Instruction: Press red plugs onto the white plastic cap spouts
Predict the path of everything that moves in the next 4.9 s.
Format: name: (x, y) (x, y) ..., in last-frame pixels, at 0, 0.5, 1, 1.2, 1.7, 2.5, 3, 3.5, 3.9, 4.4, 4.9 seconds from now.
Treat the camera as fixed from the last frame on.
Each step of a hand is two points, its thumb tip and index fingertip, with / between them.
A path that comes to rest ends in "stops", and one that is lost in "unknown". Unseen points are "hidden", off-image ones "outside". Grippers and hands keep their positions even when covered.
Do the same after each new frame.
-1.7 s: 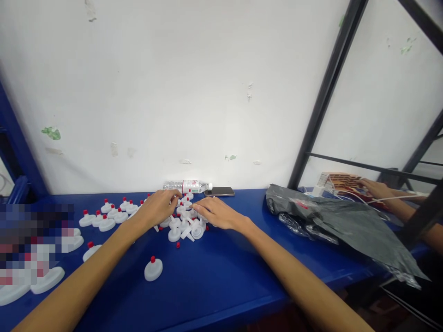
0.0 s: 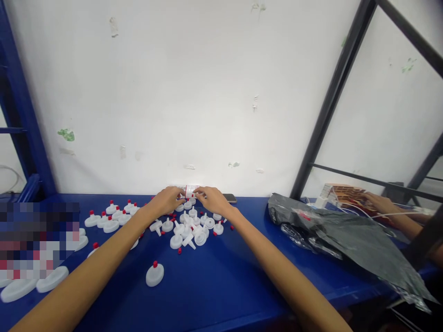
left hand: (188, 200)/(186, 194) (189, 205)/(188, 199) (189, 200)/(188, 195) (188, 201)/(186, 196) (191, 200)/(189, 194) (182, 199)/(178, 193) (183, 205)/(182, 199) (189, 201)/(186, 198) (190, 202)/(186, 199) (174, 195)/(170, 190) (173, 200)/(170, 194)
right hand: (194, 195)/(192, 196) (185, 204)/(188, 202) (189, 197)/(192, 198) (185, 210)/(186, 206) (188, 210)/(187, 204) (188, 199)/(189, 200) (188, 199)/(187, 200) (186, 204)/(188, 207) (187, 201)/(190, 200) (201, 198)/(198, 202) (199, 202)/(196, 205)

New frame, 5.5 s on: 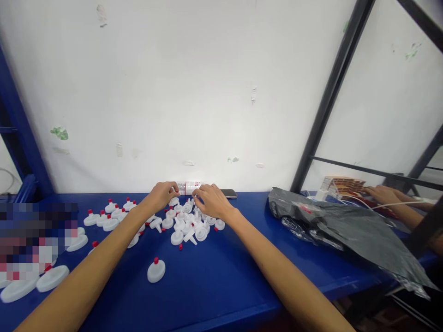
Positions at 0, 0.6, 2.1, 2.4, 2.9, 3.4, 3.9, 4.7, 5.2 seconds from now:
right hand: (194, 197)/(194, 197) (195, 197)/(195, 198) (195, 198)/(194, 201) (195, 199)/(194, 201) (174, 207)/(172, 208) (175, 206)/(172, 207) (188, 197)/(191, 200) (196, 207)/(199, 205) (193, 211)/(194, 208)

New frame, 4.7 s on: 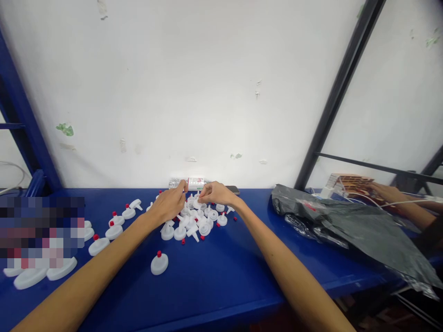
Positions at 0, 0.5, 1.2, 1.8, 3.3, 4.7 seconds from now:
left hand: (190, 200)/(187, 192) (191, 199)/(187, 194) (191, 189)/(187, 188) (185, 180)/(185, 184) (169, 212)/(164, 212) (171, 195)/(167, 193)
right hand: (198, 203)/(202, 201) (195, 206)/(197, 204) (199, 202)/(198, 203) (196, 205)/(196, 206) (207, 191)/(205, 191) (205, 194)/(205, 192)

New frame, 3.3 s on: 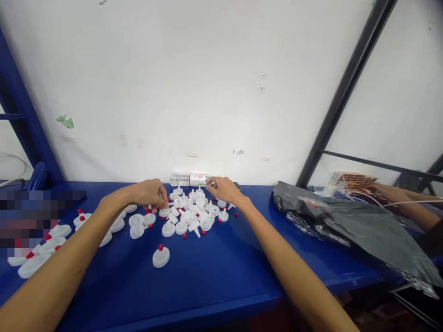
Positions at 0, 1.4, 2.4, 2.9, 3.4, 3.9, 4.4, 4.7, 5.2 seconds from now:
white plastic spout cap: (161, 257) (161, 257) (161, 257) (165, 257) (171, 249) stops
left hand: (170, 207)/(165, 207) (172, 190)/(168, 187) (164, 213)/(160, 212) (164, 216)/(161, 215) (166, 211)/(163, 209) (167, 212)/(164, 211) (171, 205)/(162, 207) (157, 213)/(149, 213) (157, 218)/(153, 216)
right hand: (208, 187)/(206, 187) (206, 190)/(206, 187) (154, 248)/(165, 238) (156, 261)/(161, 261) (176, 226)/(163, 234) (187, 197)/(188, 200) (152, 232)/(169, 240) (157, 222)/(174, 234) (159, 218)/(173, 228)

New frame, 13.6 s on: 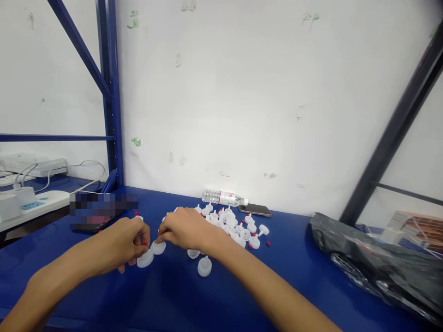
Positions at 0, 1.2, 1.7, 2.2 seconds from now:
white plastic spout cap: (159, 246) (167, 257) stops
right hand: (157, 240)/(159, 239) (186, 210)/(188, 215) (153, 230)/(164, 225) (161, 225)/(171, 219)

